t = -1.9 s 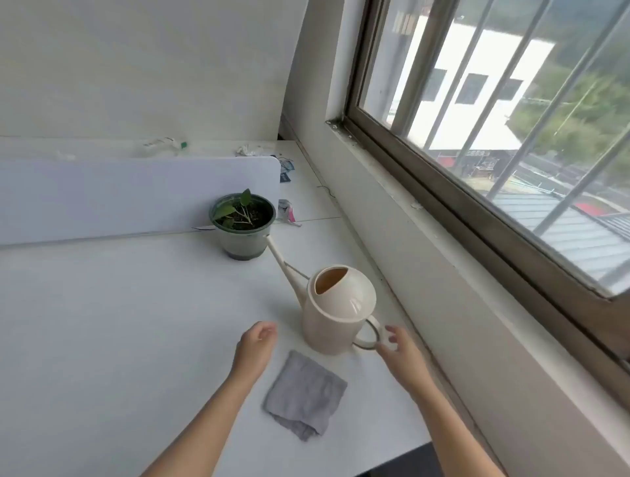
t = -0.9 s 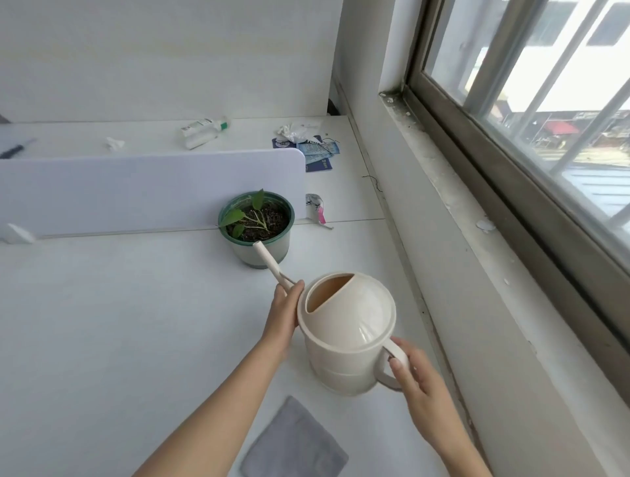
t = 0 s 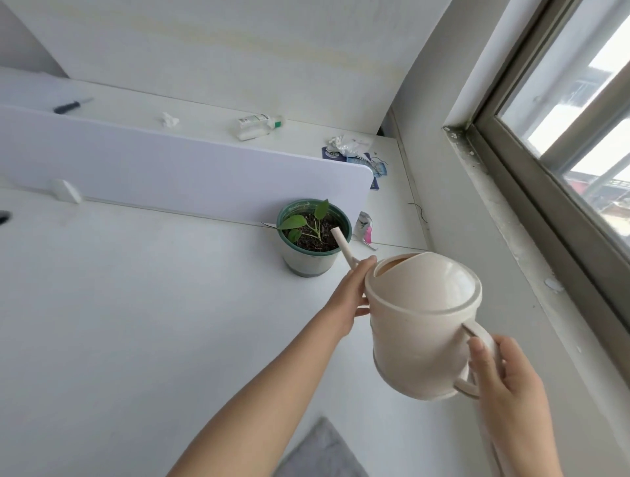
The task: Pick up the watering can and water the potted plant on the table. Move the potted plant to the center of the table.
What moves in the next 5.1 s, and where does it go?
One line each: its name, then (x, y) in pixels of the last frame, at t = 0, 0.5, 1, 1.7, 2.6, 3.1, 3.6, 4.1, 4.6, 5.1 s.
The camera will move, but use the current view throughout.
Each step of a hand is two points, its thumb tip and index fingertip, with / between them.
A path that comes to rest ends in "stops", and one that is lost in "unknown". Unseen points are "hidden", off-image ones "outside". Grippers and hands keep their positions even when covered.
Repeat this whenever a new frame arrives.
cream watering can: (421, 325) (414, 316) (405, 304) (404, 352) (212, 387) (193, 402) (192, 415) stops
left hand: (382, 256)/(389, 268) (360, 255)/(375, 266) (350, 243)/(364, 252) (361, 294)/(359, 295) (122, 402)/(105, 376) (105, 424)/(101, 403) (217, 313)/(200, 282) (277, 225)/(273, 223) (268, 211)/(278, 208) (257, 214)/(265, 214)
right hand: (468, 340)/(461, 347) (442, 317)/(445, 327) (431, 311)/(437, 315) (447, 384)/(442, 384) (262, 418)/(266, 433) (237, 444)/(243, 453) (319, 341)/(319, 321) (358, 267)/(360, 256) (342, 242)/(346, 228) (356, 230)/(359, 223)

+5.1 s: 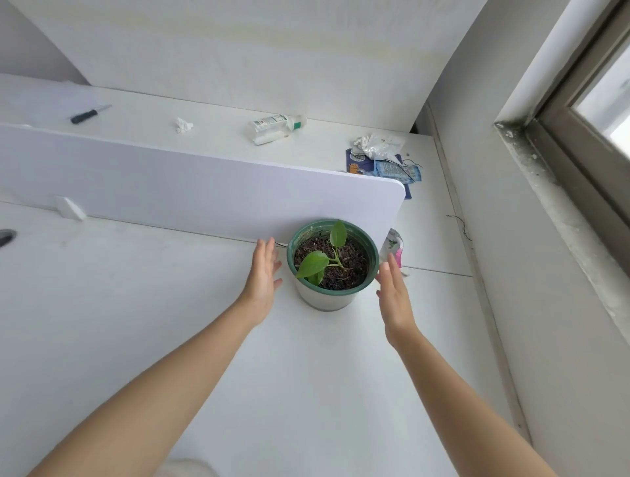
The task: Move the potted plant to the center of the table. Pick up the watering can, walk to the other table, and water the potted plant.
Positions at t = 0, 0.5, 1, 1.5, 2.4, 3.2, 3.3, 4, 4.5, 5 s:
cream watering can: (185, 469) (185, 469) (185, 469) (197, 451) outside outside outside outside outside outside
left hand: (260, 241)/(273, 237) (298, 238)/(292, 239) (215, 294)/(229, 300) outside outside unknown
right hand: (381, 261)/(385, 249) (370, 252)/(377, 246) (331, 364)/(330, 340) outside outside unknown

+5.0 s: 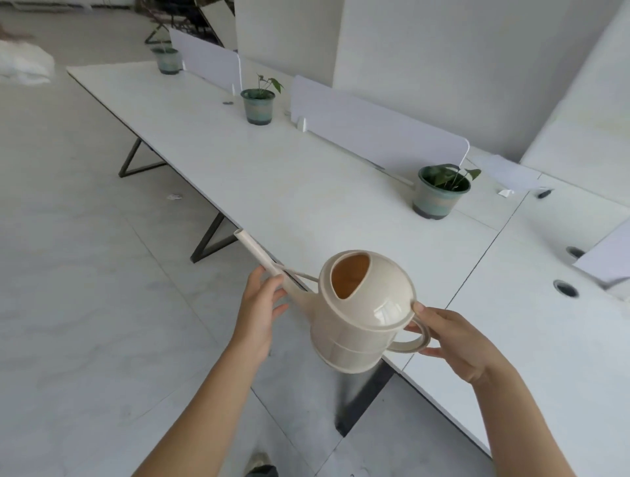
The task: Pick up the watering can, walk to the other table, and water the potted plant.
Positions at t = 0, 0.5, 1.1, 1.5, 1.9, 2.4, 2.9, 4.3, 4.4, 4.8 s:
cream watering can: (362, 310) (357, 258) (391, 210) (396, 204) (411, 212) (431, 198) (438, 196) (415, 209) (405, 212) (359, 210)
left hand: (281, 274)/(282, 259) (305, 222)/(305, 211) (357, 179)/(360, 175) (380, 175)/(389, 172) (407, 182)/(415, 181) (429, 179)/(431, 181) (435, 181)/(438, 185) (407, 175)/(409, 181) (392, 174)/(395, 178) (335, 167)/(339, 170)
right hand: (417, 306)/(395, 321) (392, 239)/(380, 265) (417, 190)/(406, 211) (405, 177)/(408, 211) (427, 189)/(414, 206) (436, 163)/(436, 183) (439, 146)/(443, 173) (427, 190)/(418, 190) (418, 202)/(412, 203) (375, 213)/(370, 212)

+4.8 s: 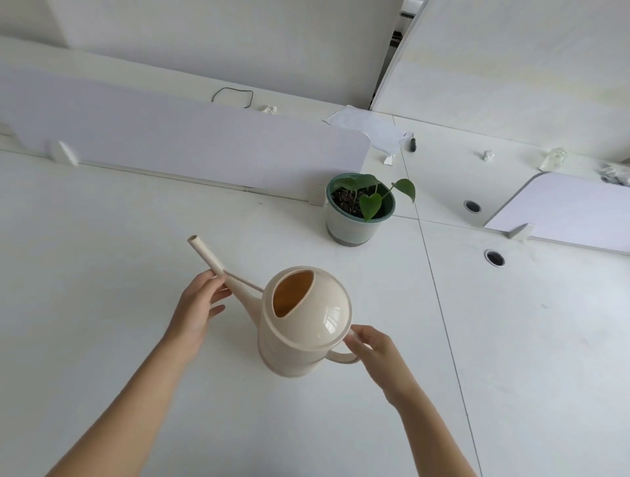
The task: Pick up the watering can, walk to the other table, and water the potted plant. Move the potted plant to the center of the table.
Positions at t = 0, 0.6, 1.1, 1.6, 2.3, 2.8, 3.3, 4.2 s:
cream watering can: (302, 320) (267, 346) stops
left hand: (222, 272)/(232, 271) (173, 323)/(185, 313) (252, 254)/(236, 230) (324, 176)/(320, 181) (322, 179)/(315, 185) (333, 189)/(326, 185) (332, 185)/(324, 184) (143, 333)/(159, 343)
right hand: (344, 332)/(338, 337) (308, 359)/(307, 357) (364, 287)/(359, 276) (397, 212)/(397, 207) (411, 203)/(404, 202) (406, 197)/(388, 191) (401, 197)/(396, 198) (330, 334)/(310, 342)

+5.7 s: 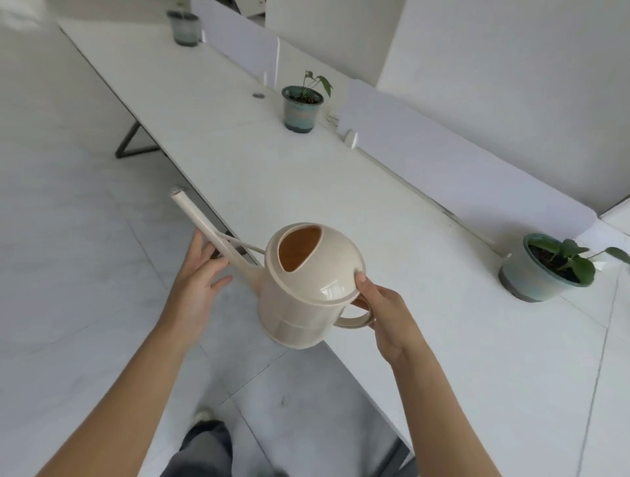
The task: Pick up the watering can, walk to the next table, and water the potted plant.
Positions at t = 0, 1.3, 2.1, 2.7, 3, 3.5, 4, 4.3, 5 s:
cream watering can: (309, 284) (77, 158) (112, 101) (194, 109) (233, 102) (266, 103) (281, 113) (288, 105) (281, 100)
left hand: (231, 252)/(218, 211) outside (68, 65)/(78, 59) (175, 72)/(186, 71) (220, 73)/(230, 72) (270, 78)/(281, 83) (292, 94)/(291, 99) (303, 87)/(296, 90) (289, 78)/(293, 87)
right hand: (352, 268)/(334, 287) (95, 138)/(95, 156) (113, 81)/(119, 108) (202, 95)/(191, 101) (231, 85)/(224, 89) (256, 69)/(253, 84) (276, 79)/(269, 80) (283, 70)/(278, 74) (274, 66)/(269, 72)

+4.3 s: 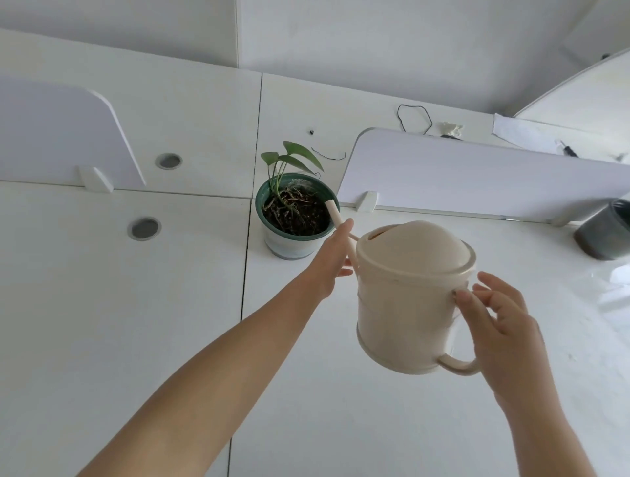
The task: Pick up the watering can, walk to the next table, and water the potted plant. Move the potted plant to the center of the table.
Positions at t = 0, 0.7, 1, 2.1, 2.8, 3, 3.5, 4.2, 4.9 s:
cream watering can: (411, 297) (382, 295) (344, 312) (245, 401) stops
left hand: (351, 221)/(359, 242) (312, 223)/(326, 231) (274, 229)/(284, 234) (112, 402)/(119, 373) (216, 277)/(222, 264) (247, 244)/(252, 241) (257, 184)/(283, 190) (246, 201)/(255, 195) (275, 213)/(278, 202)
right hand: (458, 290)/(451, 305) (431, 297)/(422, 311) (384, 326)/(382, 348) (292, 407)/(287, 401) (332, 298)/(332, 305) (332, 268)/(328, 268) (336, 212)/(333, 208) (337, 213)/(339, 206) (342, 200)/(330, 200)

